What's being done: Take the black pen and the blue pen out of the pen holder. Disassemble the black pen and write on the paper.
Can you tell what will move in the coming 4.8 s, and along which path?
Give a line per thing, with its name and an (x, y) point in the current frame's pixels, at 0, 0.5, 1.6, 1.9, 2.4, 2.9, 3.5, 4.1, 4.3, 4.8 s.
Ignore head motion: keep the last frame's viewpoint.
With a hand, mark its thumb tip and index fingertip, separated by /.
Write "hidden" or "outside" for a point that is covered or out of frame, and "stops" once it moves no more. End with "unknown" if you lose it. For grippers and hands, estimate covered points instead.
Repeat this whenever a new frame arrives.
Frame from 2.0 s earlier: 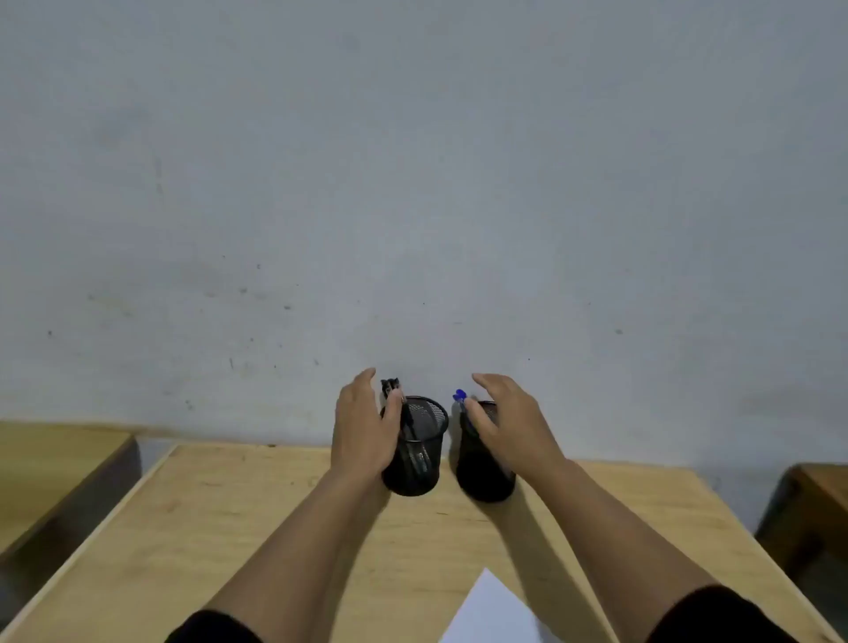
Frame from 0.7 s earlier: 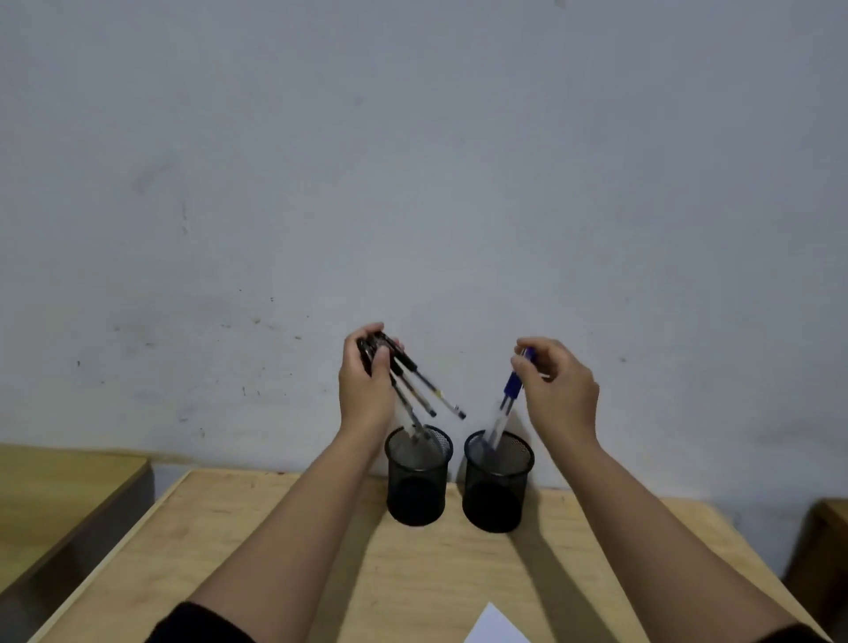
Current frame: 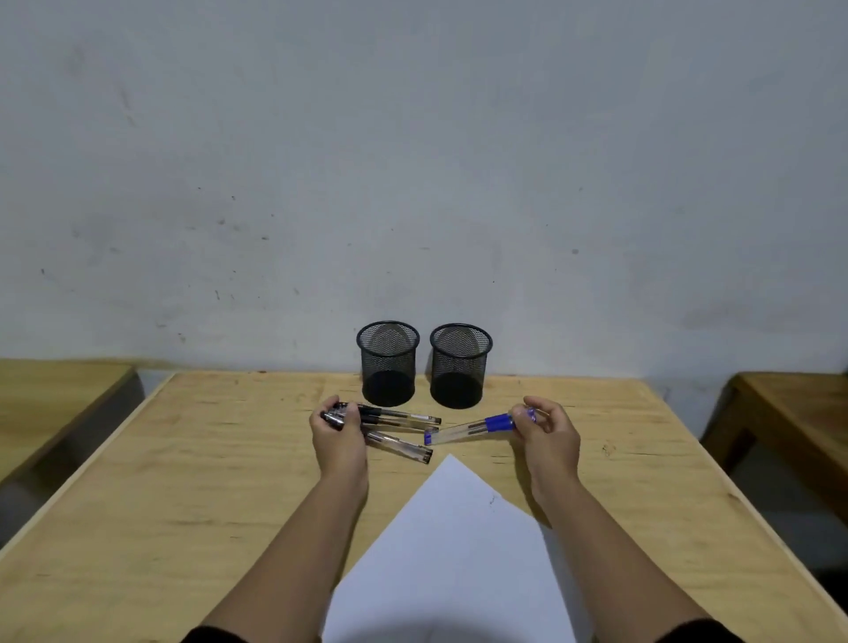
black gel pen: (380, 441) (387, 456) (469, 421) (487, 436) (452, 531) (440, 598) (389, 635) (392, 633) stops
pair of blue gel pens: (480, 427) (458, 438) (473, 442) stops
pen cap with black clip: hidden hidden hidden (337, 477) (354, 498) stops
left hand: (353, 403)/(343, 395) (355, 432)/(354, 423) (333, 439)/(338, 438) (348, 478)/(349, 474) (349, 571)/(365, 555) outside/(351, 635) outside stops
right hand: (516, 408)/(522, 399) (476, 416)/(472, 412) (428, 417)/(422, 428) (451, 426)/(441, 433) (403, 539)/(394, 538) (383, 628)/(371, 641) outside outside outside outside

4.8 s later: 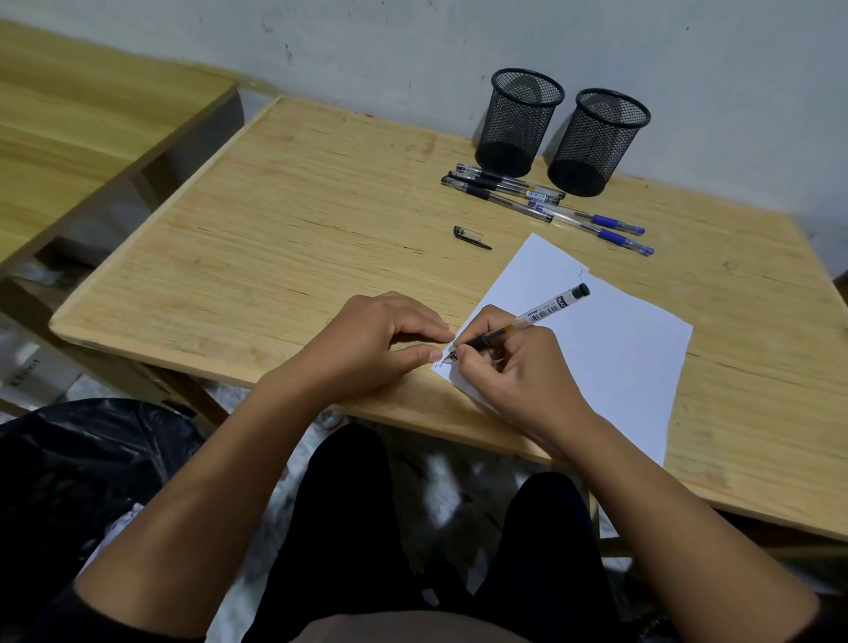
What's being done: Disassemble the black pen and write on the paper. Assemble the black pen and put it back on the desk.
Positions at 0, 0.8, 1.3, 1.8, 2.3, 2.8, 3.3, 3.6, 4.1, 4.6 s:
black gel pen: (519, 323) (611, 275) (612, 239) (603, 248) (476, 259) (444, 239) (416, 244) (415, 239) (412, 236) (409, 232)
pen cap with black clip: (472, 237) (475, 241) (498, 224) (523, 247) (481, 187) (451, 180) (423, 202) stops
left hand: (444, 353)/(453, 334) (476, 228)/(473, 219) (494, 215)/(506, 212) (514, 240)/(539, 238) (490, 159)/(518, 144) (396, 202)/(389, 183) (372, 223)/(355, 198) (373, 223)/(357, 196) (448, 188)/(435, 194) (488, 186)/(491, 170)
right hand: (460, 350)/(452, 356) (575, 249)/(547, 249) (576, 219)/(566, 224) (563, 229)/(563, 241) (495, 282)/(492, 268) (441, 230)/(448, 228) (421, 235)/(422, 240) (425, 223)/(422, 229) (480, 225)/(498, 203) (500, 252)/(515, 228)

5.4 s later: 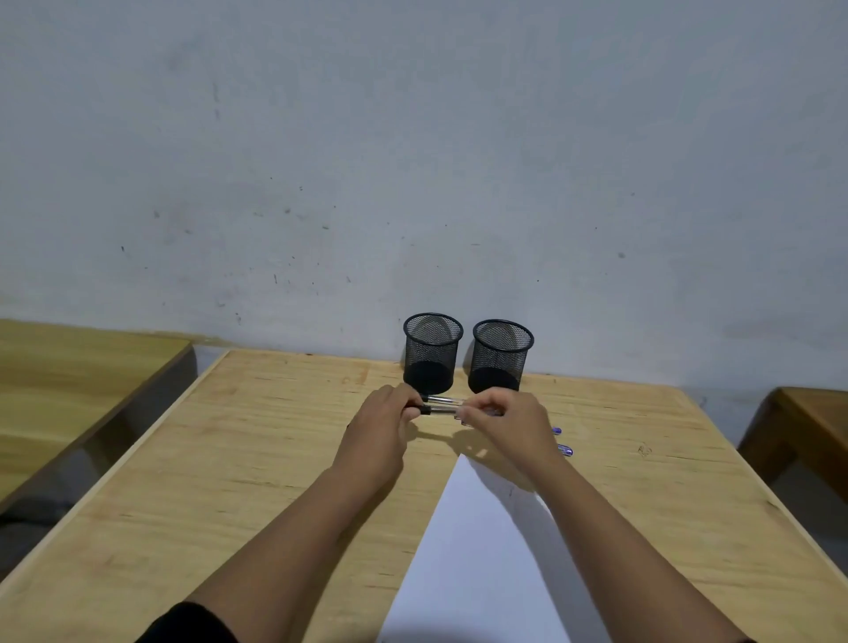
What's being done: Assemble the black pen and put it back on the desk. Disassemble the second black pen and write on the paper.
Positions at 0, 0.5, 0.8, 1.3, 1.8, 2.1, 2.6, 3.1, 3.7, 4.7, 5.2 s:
black gel pen: (444, 411) (509, 462) (616, 468) (544, 524) (462, 566) (441, 567) (438, 574) (442, 568) (494, 529) (514, 495) (458, 510)
pen cap with black clip: hidden (444, 456) (389, 455) (406, 505) (396, 515) (396, 515) (396, 515) (396, 515) (396, 515) (437, 500) (394, 477)
left hand: (413, 404)/(424, 407) (450, 456)/(461, 451) (386, 447)/(402, 446) (413, 510)/(424, 494) outside/(385, 621) (375, 642)/(382, 613) outside/(381, 614) (374, 639)/(380, 609) (387, 553)/(394, 535) (426, 494)/(439, 488) (389, 462)/(406, 452)
right hand: (458, 406)/(461, 407) (484, 444)/(480, 463) (569, 437)/(572, 455) (488, 517)/(486, 511) (411, 586)/(406, 598) (401, 604)/(396, 616) (393, 612)/(392, 624) (400, 606)/(396, 621) (445, 528)/(438, 538) (465, 489)/(469, 501) (478, 509)/(463, 501)

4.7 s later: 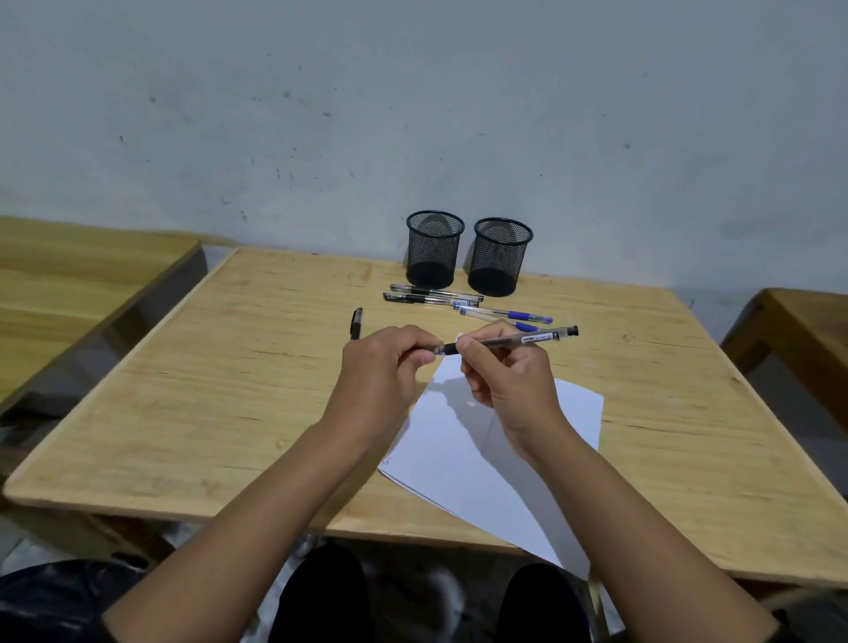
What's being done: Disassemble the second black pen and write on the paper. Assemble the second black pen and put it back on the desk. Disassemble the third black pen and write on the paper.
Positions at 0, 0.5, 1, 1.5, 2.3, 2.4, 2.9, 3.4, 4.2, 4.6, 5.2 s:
black gel pen: (504, 341) (454, 352) (444, 364) (574, 349) outside outside hidden hidden hidden hidden hidden
pen cap with black clip: (436, 350) (398, 327) (428, 311) (586, 295) outside outside hidden hidden hidden hidden hidden
left hand: (426, 347)/(438, 343) (394, 319)/(409, 309) (420, 293)/(428, 276) (526, 315)/(508, 296) (816, 552)/(786, 492) (811, 555)/(776, 504) (823, 561)/(783, 514) (739, 403)/(692, 383) (399, 279)/(390, 271) (392, 296)/(393, 288) (390, 286)/(389, 285)
right hand: (461, 341)/(464, 348) (472, 356)/(459, 348) (434, 340)/(429, 316) (577, 326)/(577, 320) outside outside outside outside (435, 287)/(440, 264) (422, 300)/(422, 295) (418, 289)/(418, 285)

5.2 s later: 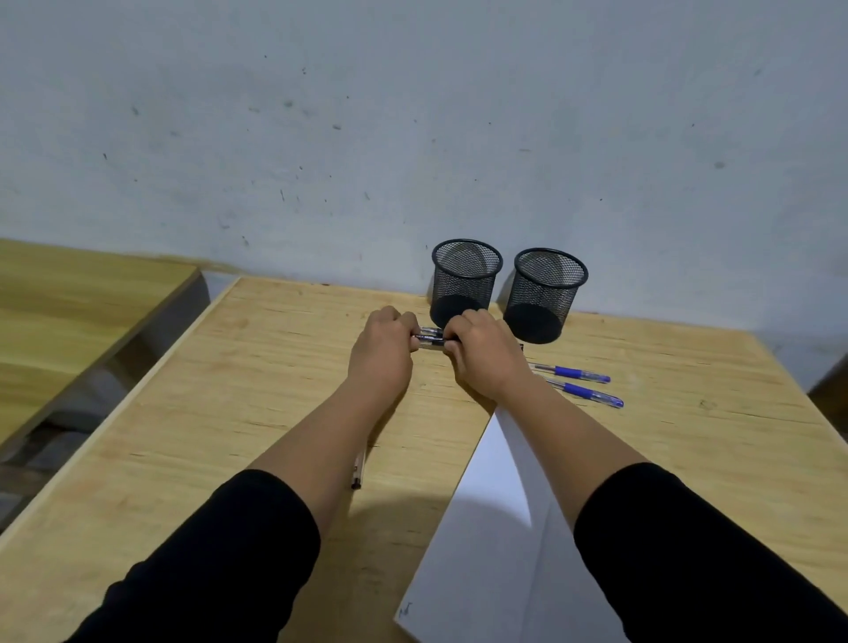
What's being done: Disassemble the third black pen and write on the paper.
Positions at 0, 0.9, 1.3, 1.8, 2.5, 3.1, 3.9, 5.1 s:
black gel pen: (448, 342) (542, 367) (625, 385) (575, 470) (479, 507) (475, 511) (496, 494) (566, 455)
pen cap with black clip: hidden (473, 372) (443, 415) (441, 457) (441, 457) (441, 457) (441, 457) (481, 462)
left hand: (412, 332)/(411, 330) (468, 370)/(475, 364) (442, 423)/(446, 421) (441, 510)/(455, 490) (414, 562)/(424, 539) (415, 565)/(426, 540) (412, 550)/(425, 532) (466, 464)/(482, 463)
right hand: (446, 337)/(445, 330) (504, 366)/(505, 376) (580, 376)/(578, 392) (512, 481)/(513, 488) (423, 569)/(424, 572) (418, 574)/(420, 572) (436, 541)/(437, 543) (515, 455)/(522, 471)

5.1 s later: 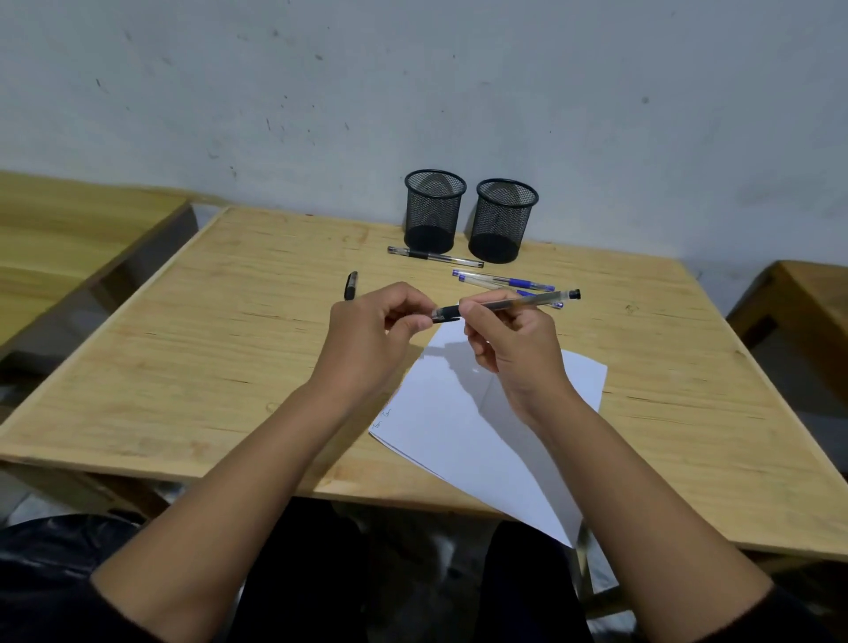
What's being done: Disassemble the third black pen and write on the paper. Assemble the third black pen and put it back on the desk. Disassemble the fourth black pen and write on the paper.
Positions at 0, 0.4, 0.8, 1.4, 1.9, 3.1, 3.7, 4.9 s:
black gel pen: (501, 305) (471, 306) (410, 369) (354, 300) (346, 304) hidden (362, 293) (362, 293)
black gel pen: (436, 257) (436, 257) (436, 257) (436, 257) (436, 257) (438, 257) (447, 233) (535, 312)
pen cap with black clip: (437, 316) (412, 315) (395, 291) (380, 266) (368, 285) hidden hidden (364, 285)
pen cap with black clip: (399, 251) (399, 251) (399, 251) (399, 251) (399, 251) hidden (402, 235) (412, 334)
left hand: (426, 316)/(437, 313) (403, 312)/(416, 311) (403, 278)/(416, 262) (316, 310)/(303, 292) (317, 315)/(303, 294) (397, 257)/(403, 248) (387, 242)/(400, 233) (410, 327)/(411, 325)
right hand: (462, 305)/(465, 310) (470, 304)/(467, 299) (414, 354)/(415, 346) (373, 298)/(384, 280) (367, 305)/(371, 302) (444, 252)/(445, 251) (454, 229)/(458, 233) (497, 307)/(488, 314)

